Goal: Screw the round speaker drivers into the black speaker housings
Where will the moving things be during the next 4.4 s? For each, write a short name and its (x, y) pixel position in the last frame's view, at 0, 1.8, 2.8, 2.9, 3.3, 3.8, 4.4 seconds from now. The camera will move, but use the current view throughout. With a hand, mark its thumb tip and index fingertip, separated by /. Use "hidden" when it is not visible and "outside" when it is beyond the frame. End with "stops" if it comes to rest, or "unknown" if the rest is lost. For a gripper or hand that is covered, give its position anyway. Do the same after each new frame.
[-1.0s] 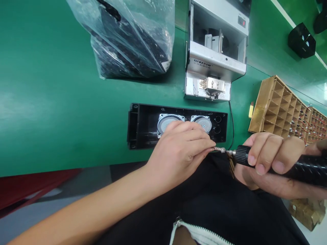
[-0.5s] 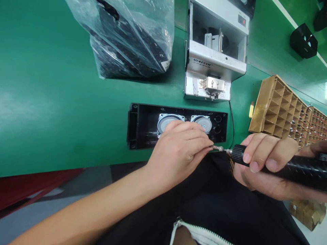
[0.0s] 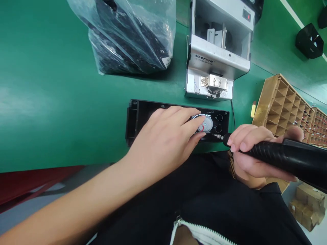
black electric screwdriver: hidden (272, 148) hidden (271, 99) (254, 95) (253, 96) (255, 98)
left hand: (198, 132)/(205, 124) (193, 129)/(199, 130) (194, 140)/(191, 139) (195, 140)/(191, 139) (197, 139)/(192, 138) (197, 139)/(193, 138) (194, 140)/(196, 140)

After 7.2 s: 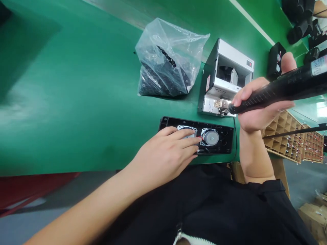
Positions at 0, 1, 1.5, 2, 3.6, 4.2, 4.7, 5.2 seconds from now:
black electric screwdriver: (284, 88) (250, 162) (251, 157) hidden (257, 152) (269, 139) (270, 136) (270, 131)
left hand: (194, 149)/(197, 152) (190, 151)/(192, 154) (191, 151)/(194, 153) (190, 152)/(193, 155) (185, 139)/(189, 141) (183, 141)/(186, 135) (183, 139)/(188, 133) (182, 137)/(191, 133)
right hand: (283, 111)/(266, 63) (266, 197)/(252, 139) (273, 199)/(252, 137) unknown

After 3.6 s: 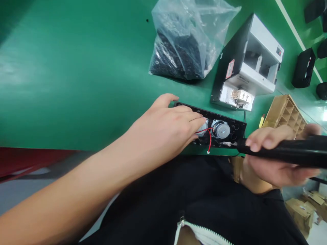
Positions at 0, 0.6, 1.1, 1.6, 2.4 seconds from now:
black electric screwdriver: (286, 151) (288, 139) (292, 136) (299, 131) (324, 114)
black speaker housing with two drivers: (208, 125) (202, 129) (203, 128) (205, 126) (208, 126)
left hand: (196, 128)/(200, 130) (194, 129)/(196, 124) (194, 127)/(198, 122) (192, 125)/(201, 122) (206, 138)/(211, 141)
right hand: (312, 186)/(313, 129) (323, 142)/(311, 121) outside/(319, 117) unknown

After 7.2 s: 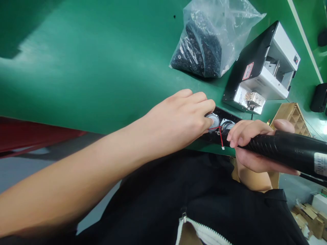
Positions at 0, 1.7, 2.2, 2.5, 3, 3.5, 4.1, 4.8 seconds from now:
black electric screwdriver: (284, 148) outside outside outside outside outside outside (293, 110)
black speaker housing with two drivers: (220, 125) (219, 128) (227, 133) (228, 133) (235, 134) (235, 134) (230, 132) (229, 131)
left hand: (210, 121)/(202, 126) (205, 141)/(210, 102) (205, 141)/(219, 138) (207, 141)/(219, 138) (230, 125)/(237, 116) (211, 139)/(220, 129) (211, 138)/(218, 138) (214, 140)/(216, 138)
right hand: (283, 192)/(279, 129) outside unknown

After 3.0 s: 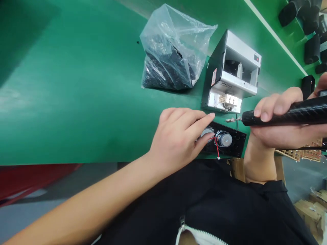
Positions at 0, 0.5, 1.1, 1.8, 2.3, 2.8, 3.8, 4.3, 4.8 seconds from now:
black electric screwdriver: (289, 114) (290, 92) (277, 118) (242, 109) (246, 107) (238, 115) (245, 137) (259, 154) (259, 156)
left hand: (209, 130)/(213, 120) (196, 146)/(201, 136) (197, 146)/(204, 144) (200, 147)/(203, 145) (200, 147)/(203, 145) (201, 147)/(203, 145) (200, 149)/(203, 139) (207, 135)/(207, 137) (204, 135)/(201, 141)
right hand: outside/(326, 82) (315, 104)/(287, 71) outside/(296, 74) (258, 141)/(231, 86) (265, 136)/(234, 80) (256, 141)/(229, 91) (292, 154)/(252, 113) unknown

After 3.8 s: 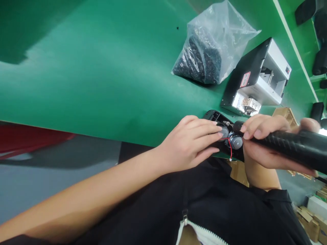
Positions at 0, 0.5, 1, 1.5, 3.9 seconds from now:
black electric screwdriver: (286, 143) (303, 161) (301, 162) (294, 132) (314, 105)
left hand: (216, 145)/(221, 136) (226, 133)/(224, 135) (224, 132)/(217, 137) (218, 140)/(216, 128) (216, 147)/(219, 108)
right hand: outside/(308, 123) outside outside outside/(307, 108) outside/(303, 80)

